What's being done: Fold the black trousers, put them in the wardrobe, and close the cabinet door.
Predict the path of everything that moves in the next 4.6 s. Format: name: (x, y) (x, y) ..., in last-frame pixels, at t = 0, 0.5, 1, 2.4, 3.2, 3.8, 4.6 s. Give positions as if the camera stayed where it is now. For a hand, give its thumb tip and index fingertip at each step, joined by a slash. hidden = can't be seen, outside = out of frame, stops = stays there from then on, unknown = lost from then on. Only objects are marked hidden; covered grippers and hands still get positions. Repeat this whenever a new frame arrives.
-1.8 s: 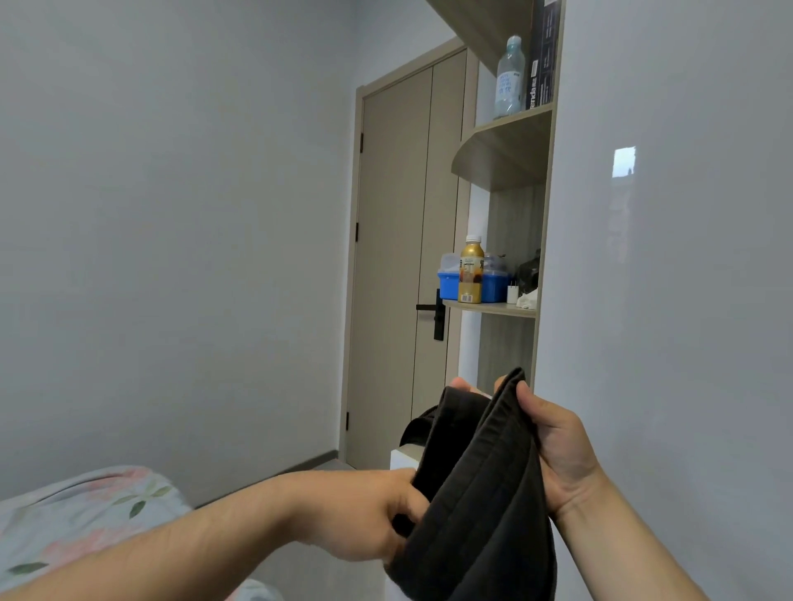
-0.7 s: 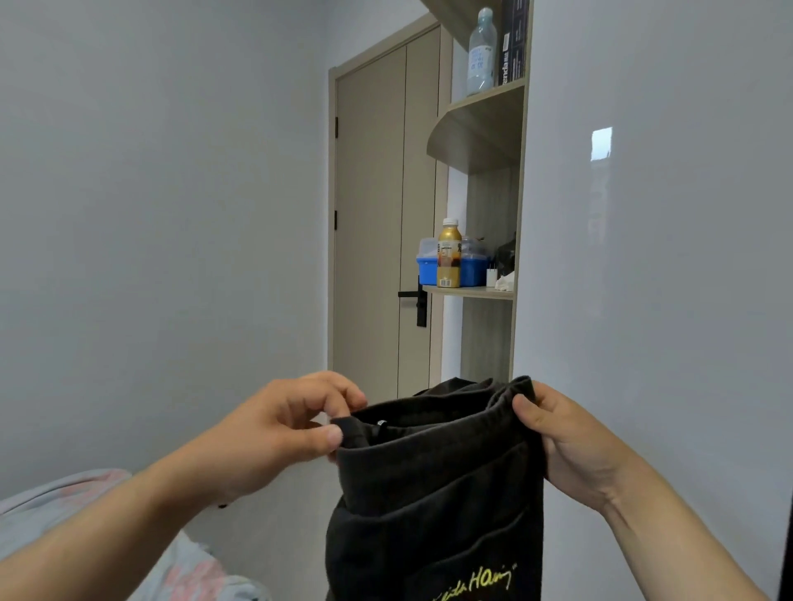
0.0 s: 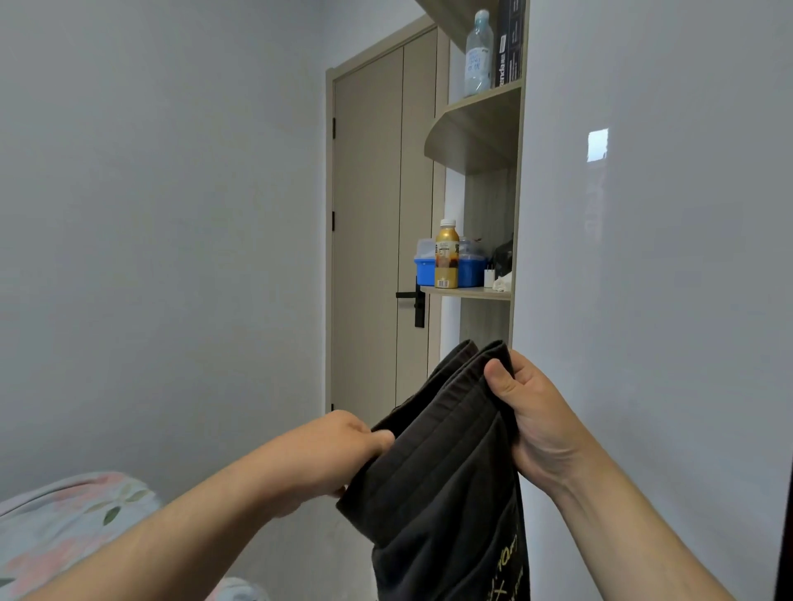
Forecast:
black trousers with yellow print: (444, 483) (448, 483) (399, 485) outside outside outside outside
left hand: (403, 437)/(385, 479) (360, 479)/(386, 476) (338, 434)/(337, 376) outside outside outside outside
right hand: (482, 360)/(462, 358) (492, 359)/(475, 358) (464, 330)/(455, 336) outside outside (175, 582)/(193, 562) outside

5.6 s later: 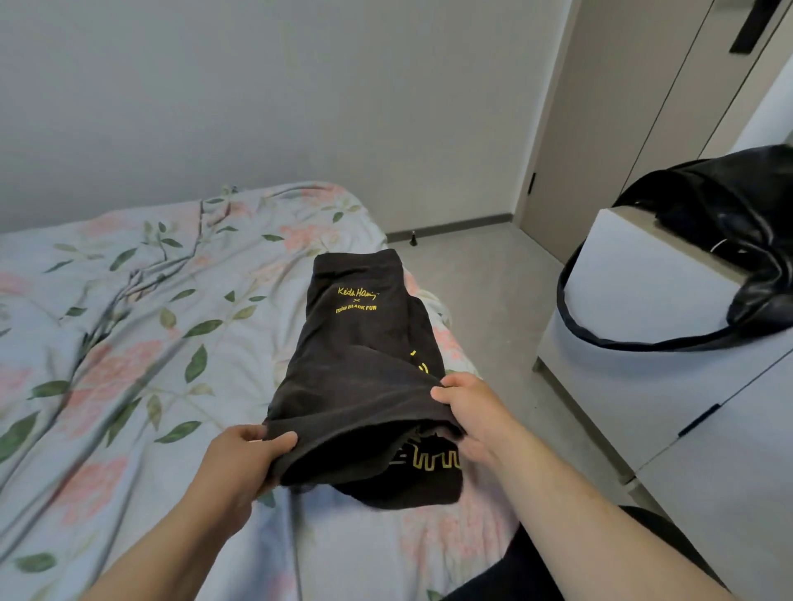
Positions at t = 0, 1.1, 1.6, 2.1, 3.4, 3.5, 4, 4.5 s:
black trousers with yellow print: (359, 378) (363, 392) (363, 430) (366, 465) (366, 516) (366, 484) (367, 455) (379, 467)
left hand: (294, 439)/(286, 442) (323, 493)/(317, 500) (273, 532)/(286, 492) outside/(281, 545) (284, 429)/(290, 414) (290, 400)/(292, 390) (343, 435)/(349, 403) (376, 394)/(356, 367)
right hand: (431, 397)/(431, 385) (451, 477)/(450, 475) (492, 483)/(479, 479) (519, 556)/(486, 507) (477, 435)/(456, 420) (465, 401)/(445, 393) (397, 427)/(384, 411) (397, 388)/(412, 362)

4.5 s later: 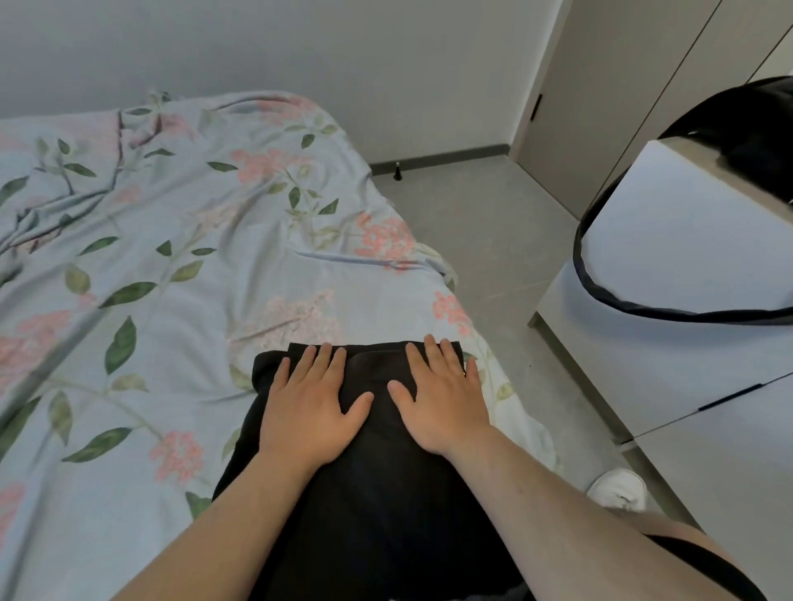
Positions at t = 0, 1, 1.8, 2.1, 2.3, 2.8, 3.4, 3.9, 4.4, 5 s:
black trousers with yellow print: (372, 477) (353, 481) outside (371, 565) (356, 539) (370, 534) (370, 521) (369, 529) (382, 586) outside
left hand: (367, 389)/(339, 347) outside/(316, 561) outside (237, 530)/(255, 511) (240, 494)/(248, 472) (353, 542)/(329, 460) (356, 518)/(337, 453) (273, 548)/(230, 542) outside/(297, 589) outside/(728, 522)
right hand: (393, 378)/(410, 340) (410, 582)/(406, 477) outside (518, 484)/(519, 474) (460, 488)/(486, 424) (404, 519)/(406, 440) (400, 493)/(403, 428) (459, 493)/(462, 479) (483, 574)/(461, 553) outside

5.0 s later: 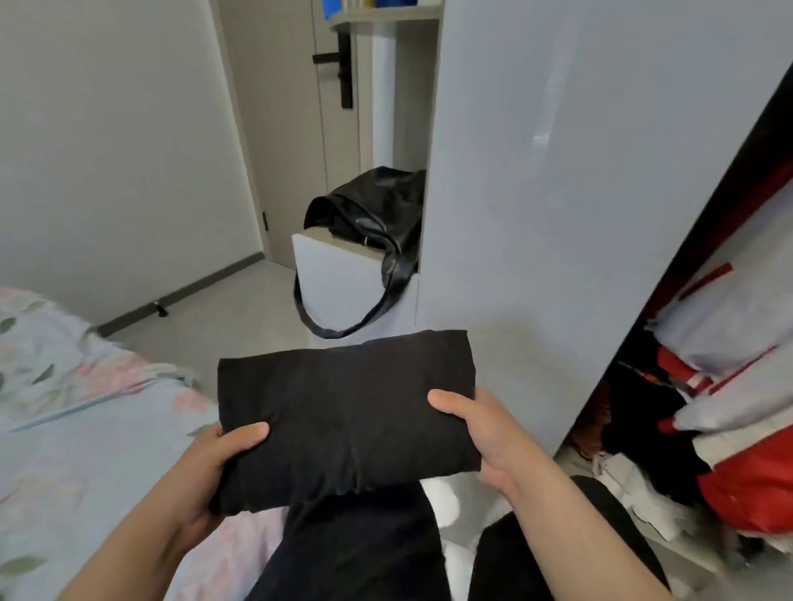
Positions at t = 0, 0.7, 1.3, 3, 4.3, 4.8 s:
black trousers with yellow print: (349, 419) (578, 400) (711, 417) hidden outside outside
left hand: (269, 437)/(282, 418) (529, 365)/(526, 371) (662, 367)/(660, 377) unknown
right hand: (424, 399)/(420, 384) (640, 419)/(670, 394) (784, 447)/outside unknown

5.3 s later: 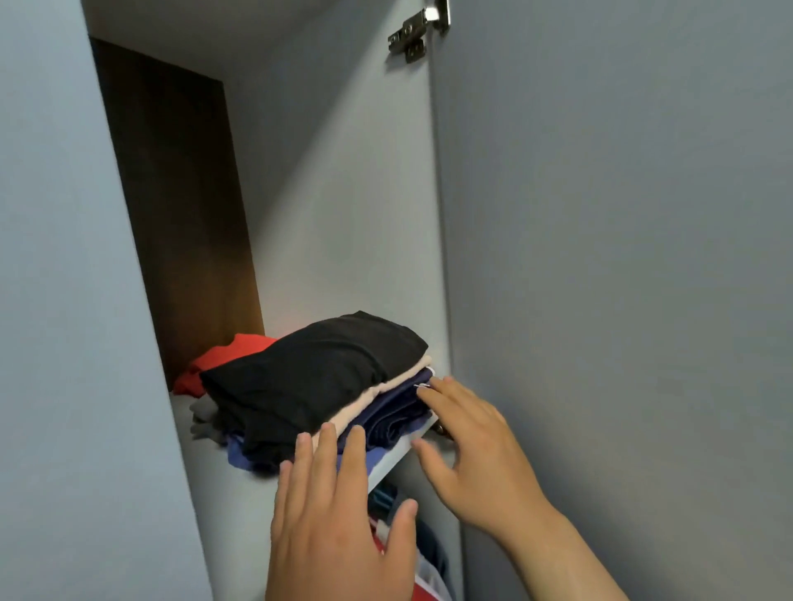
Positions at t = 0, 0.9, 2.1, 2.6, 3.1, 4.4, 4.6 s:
white wardrobe door with black handle: (626, 297) (626, 297) (626, 297) (626, 297) (626, 297) outside outside
left hand: (403, 528)/(352, 452) outside outside outside outside outside outside
right hand: (414, 438)/(412, 385) outside/(433, 592) outside outside outside outside outside

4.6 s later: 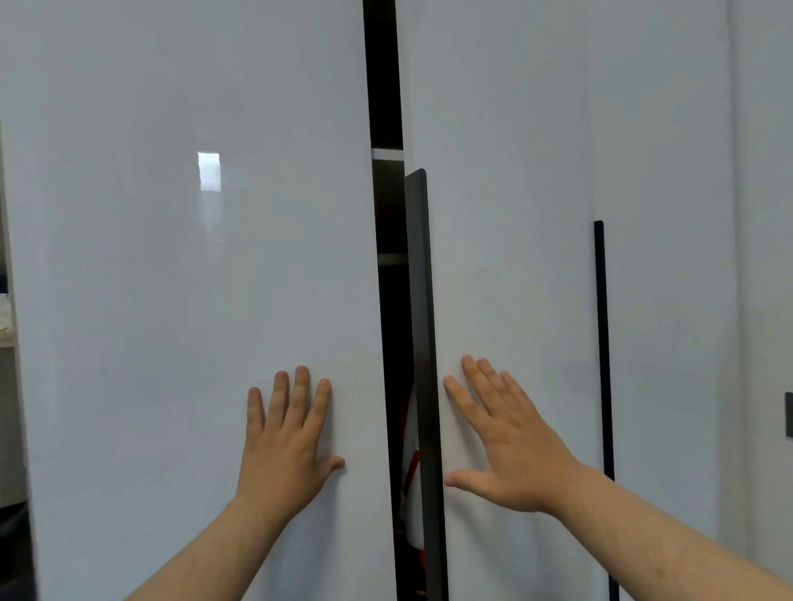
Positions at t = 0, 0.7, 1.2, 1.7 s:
white wardrobe door with black handle: (511, 304) (497, 327) stops
right hand: (443, 472)/(451, 375) (415, 449)/(423, 366) (409, 442)/(418, 364) (409, 439)/(420, 367)

